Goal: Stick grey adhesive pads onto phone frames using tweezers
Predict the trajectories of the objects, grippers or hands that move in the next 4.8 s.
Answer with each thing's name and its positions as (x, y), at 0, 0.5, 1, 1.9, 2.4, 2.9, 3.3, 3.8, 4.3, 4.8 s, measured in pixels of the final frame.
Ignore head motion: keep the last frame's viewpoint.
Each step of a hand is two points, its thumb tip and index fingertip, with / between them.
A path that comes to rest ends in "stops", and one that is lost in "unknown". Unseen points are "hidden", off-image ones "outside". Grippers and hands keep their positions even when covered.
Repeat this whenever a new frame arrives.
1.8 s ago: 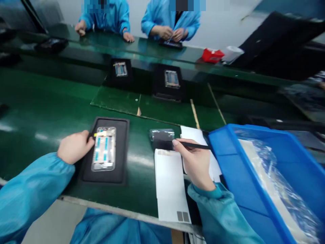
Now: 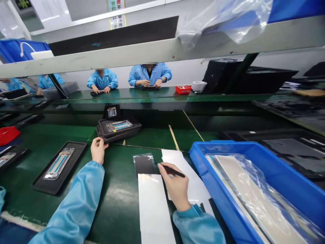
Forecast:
black tweezers: (172, 171) (172, 170) (172, 170) (172, 173) (172, 173) (172, 172) (178, 169) (167, 164) (117, 155) (115, 155)
black tray with phone frame: (119, 127) (105, 134) (106, 147) (108, 181) stops
stacked black trays with phone frame: (120, 136) (104, 147) hidden hidden hidden hidden hidden hidden hidden hidden
left hand: (103, 138)/(102, 137) (81, 137)/(82, 138) unknown
right hand: (160, 165)/(161, 164) (161, 163)/(162, 164) (161, 164)/(162, 164) (160, 167)/(160, 164) (160, 167)/(161, 165) (159, 167)/(161, 165) (164, 163)/(165, 164) (153, 160)/(156, 161) (107, 157)/(110, 159) (106, 157)/(109, 159)

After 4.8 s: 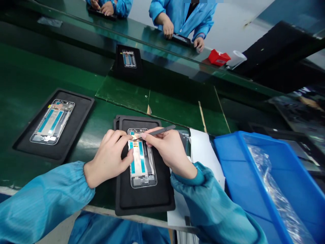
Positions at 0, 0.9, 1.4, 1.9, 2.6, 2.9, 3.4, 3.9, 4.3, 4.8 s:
black tweezers: (156, 132) (155, 132) (200, 157) (237, 186) (208, 164) (211, 167) (213, 169) (213, 170) (214, 168) (226, 178)
left hand: (131, 148)/(134, 139) (131, 150)/(135, 138) (129, 155)/(136, 145) unknown
right hand: (141, 133)/(142, 134) (140, 134)/(142, 135) (182, 152)/(182, 150) (217, 179)/(216, 175) (194, 160)/(193, 157) (195, 163)/(196, 159) (197, 164)/(198, 161) (197, 164)/(198, 160) (198, 163)/(198, 160) (206, 171)/(206, 168)

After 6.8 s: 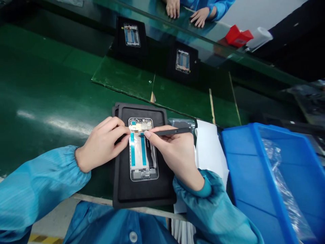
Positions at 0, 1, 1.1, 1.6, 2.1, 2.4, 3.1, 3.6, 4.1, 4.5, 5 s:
black tweezers: (168, 132) (166, 132) (166, 132) (166, 133) (177, 139) (195, 151) (243, 177) (220, 153) (214, 157) (218, 159) (219, 161)
black tray with phone frame: (143, 153) (143, 153) (143, 153) (143, 153) (143, 153) (143, 153) (99, 133) (67, 124) stops
left hand: (128, 135)/(130, 134) (128, 135)/(129, 135) (128, 135)/(129, 135) (130, 143)/(135, 136) (129, 143)/(136, 135) (129, 148)/(136, 140) (81, 120)/(76, 110) (135, 121)/(129, 109) (182, 146)/(177, 146) (184, 145)/(179, 146) (185, 145)/(181, 147)
right hand: (145, 131)/(148, 131) (145, 131)/(148, 131) (145, 131)/(147, 132) (145, 131)/(148, 132) (155, 137)/(157, 135) (170, 146)/(172, 145) (220, 168)/(218, 166) (204, 151)/(202, 147) (199, 152)/(198, 149) (202, 154)/(202, 151) (203, 154)/(202, 152)

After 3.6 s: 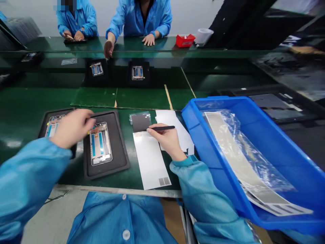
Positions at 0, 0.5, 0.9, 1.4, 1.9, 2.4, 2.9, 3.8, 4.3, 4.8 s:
black tweezers: (160, 128) (161, 133) (163, 133) (163, 134) (163, 134) (163, 133) (167, 131) (166, 131) (172, 130) (149, 129)
grey adhesive pad: hidden hidden hidden hidden hidden hidden (144, 131) (144, 130) (151, 128) (131, 130)
left hand: (93, 120)/(92, 115) (142, 133)/(141, 135) (142, 131)/(142, 134) (143, 131)/(142, 134) (142, 132)/(142, 134) (143, 132)/(142, 134) (140, 128)/(144, 127) (145, 128)/(145, 130) (134, 119)/(132, 121) (102, 163)/(103, 158)
right hand: (148, 130)/(150, 128) (149, 132)/(150, 131) (150, 133)/(151, 131) (150, 133)/(151, 132) (150, 133)/(151, 132) (150, 133)/(152, 132) (154, 130)/(155, 129) (153, 130)/(155, 129) (157, 128)/(159, 128) unknown

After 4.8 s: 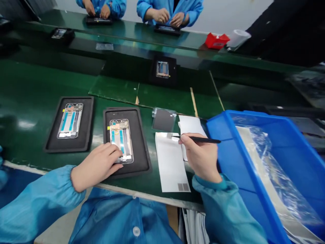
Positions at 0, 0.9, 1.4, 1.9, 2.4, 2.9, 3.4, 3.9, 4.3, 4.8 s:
black tweezers: (179, 136) (135, 127) (135, 127) (136, 127) (147, 129) (187, 135) (203, 125) (202, 125) (200, 126) (199, 127)
grey adhesive pad: (157, 134) (117, 131) (118, 131) (118, 131) (119, 132) (119, 132) hidden hidden hidden hidden
left hand: (121, 164)/(122, 158) (112, 144)/(113, 137) (112, 143)/(113, 137) (112, 143)/(114, 135) (114, 143)/(120, 133) (112, 146)/(116, 135) (161, 119)/(161, 114) (169, 116)/(170, 112) (171, 115)/(170, 114) (175, 116)/(171, 118)

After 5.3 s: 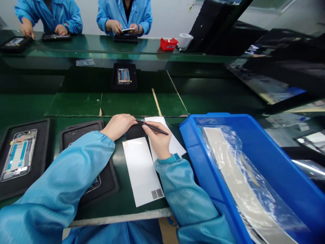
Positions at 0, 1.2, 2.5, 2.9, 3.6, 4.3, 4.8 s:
black tweezers: (154, 128) (159, 125) (128, 132) (88, 134) (91, 137) (91, 138) (93, 138)
blue plastic bin with sheets: (249, 180) (271, 201) (221, 147) stops
left hand: (135, 121)/(134, 124) (206, 171)/(217, 166) unknown
right hand: (143, 126)/(146, 122) (148, 121)/(149, 121) (114, 133)/(119, 132) (74, 138)/(83, 137) (78, 143)/(85, 142) (80, 143)/(85, 143) (81, 144)/(86, 143)

